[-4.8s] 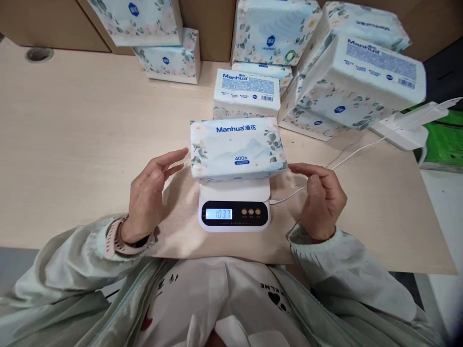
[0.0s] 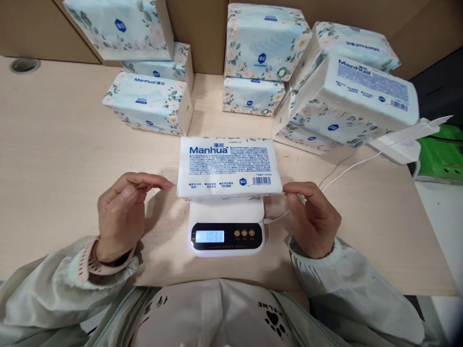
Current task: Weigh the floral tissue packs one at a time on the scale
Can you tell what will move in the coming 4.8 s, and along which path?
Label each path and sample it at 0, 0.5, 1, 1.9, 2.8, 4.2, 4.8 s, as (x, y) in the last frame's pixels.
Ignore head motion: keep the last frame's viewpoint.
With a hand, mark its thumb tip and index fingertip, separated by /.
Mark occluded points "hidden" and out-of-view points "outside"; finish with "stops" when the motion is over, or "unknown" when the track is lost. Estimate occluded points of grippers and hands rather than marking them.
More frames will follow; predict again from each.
floral tissue pack: (229, 169) (229, 169) (229, 169) (229, 169) (110, 58) (108, 44) (108, 44)
left hand: (130, 182)/(156, 181) (130, 181)/(154, 179) (121, 183)/(153, 173) (108, 201)/(162, 160) (113, 104)/(89, 78) (95, 22)/outside (204, 39)/outside
right hand: (288, 196)/(282, 190) (288, 196)/(281, 190) (291, 198)/(281, 190) (295, 199)/(287, 178) (206, 117)/(182, 55) (217, 76)/(209, 32) (282, 26)/outside

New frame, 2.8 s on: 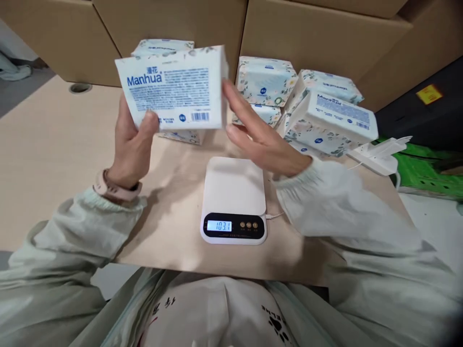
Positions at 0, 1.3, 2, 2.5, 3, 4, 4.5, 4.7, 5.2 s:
floral tissue pack: (174, 90) (166, 81) stops
floral tissue pack: (265, 81) (265, 81) (263, 81) (265, 75) (237, 169) (238, 168) (173, 144) (170, 140) (164, 133)
floral tissue pack: (264, 115) (264, 115) (264, 115) (264, 115) (264, 115) (264, 115) (264, 115) (264, 115) (249, 112)
left hand: (168, 116)/(150, 99) (162, 69)/(134, 4) (225, 78)/(208, 26) (218, 62)/(242, 62) (191, 207)/(202, 165) (161, 184)/(195, 159) (123, 155)/(147, 145) unknown
right hand: (230, 126)/(215, 89) (231, 101)/(228, 74) (279, 72)/(301, 51) (285, 82)/(307, 51) (266, 219)/(284, 179) (306, 202)/(315, 174) (215, 187)/(217, 144) unknown

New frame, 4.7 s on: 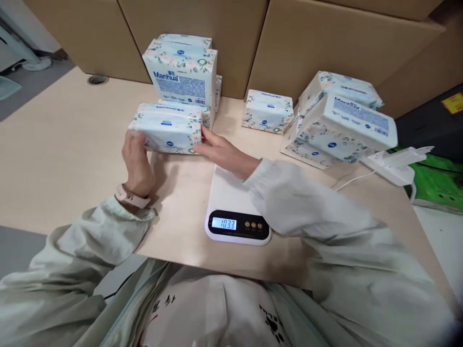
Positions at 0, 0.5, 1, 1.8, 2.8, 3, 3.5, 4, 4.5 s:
floral tissue pack: (268, 112) (261, 112) (249, 124) (249, 172) (249, 172) (249, 171) (153, 93) (160, 99) (160, 99)

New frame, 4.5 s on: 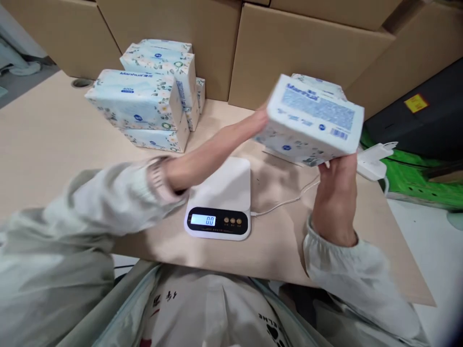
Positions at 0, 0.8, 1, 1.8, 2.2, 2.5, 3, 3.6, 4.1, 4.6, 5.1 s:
floral tissue pack: (311, 121) (222, 165) (222, 165) (222, 165) (222, 165) (222, 165) (221, 165) (127, 159) (129, 149) stops
floral tissue pack: (281, 156) (281, 156) (281, 156) (281, 156) (281, 156) (281, 156) (281, 156) (281, 156) (281, 156) (280, 131) (223, 174)
right hand: (332, 164)/(341, 125) (293, 191)/(285, 169) (292, 194)/(283, 171) (291, 193)/(281, 172) (289, 193)/(280, 171) (288, 192)/(278, 172) (257, 198)/(254, 165) (151, 184)/(147, 169) (340, 140)/(336, 142) (304, 157)/(295, 137) (271, 192)/(269, 165)

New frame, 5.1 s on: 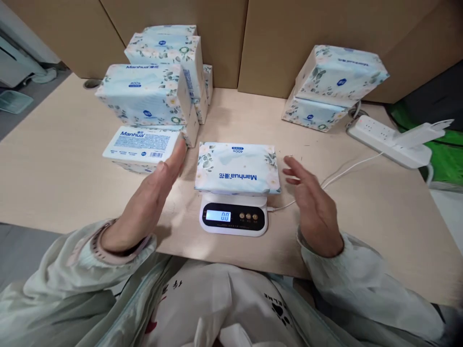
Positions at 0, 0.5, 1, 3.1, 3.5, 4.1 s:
floral tissue pack: (341, 74) (341, 74) (341, 74) (347, 105) (276, 129) (253, 76)
right hand: (292, 187)/(288, 157) (314, 181)/(311, 156) (314, 183)/(307, 155) (410, 106)/(369, 102) unknown

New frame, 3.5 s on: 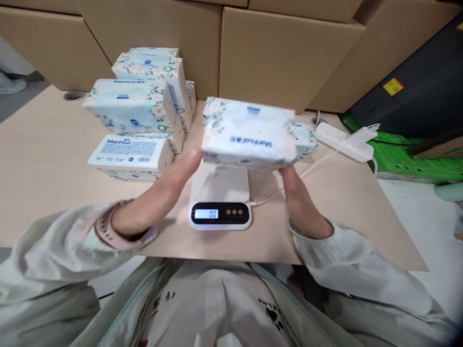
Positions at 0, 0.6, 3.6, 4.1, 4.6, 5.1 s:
floral tissue pack: (250, 133) (229, 91) stops
floral tissue pack: (305, 140) (305, 140) (263, 135) (222, 162) stops
left hand: (202, 145)/(235, 134) (166, 173)/(186, 151) (226, 142)/(238, 134) (168, 169)/(183, 154) (167, 171)/(185, 157) (166, 170)/(183, 158)

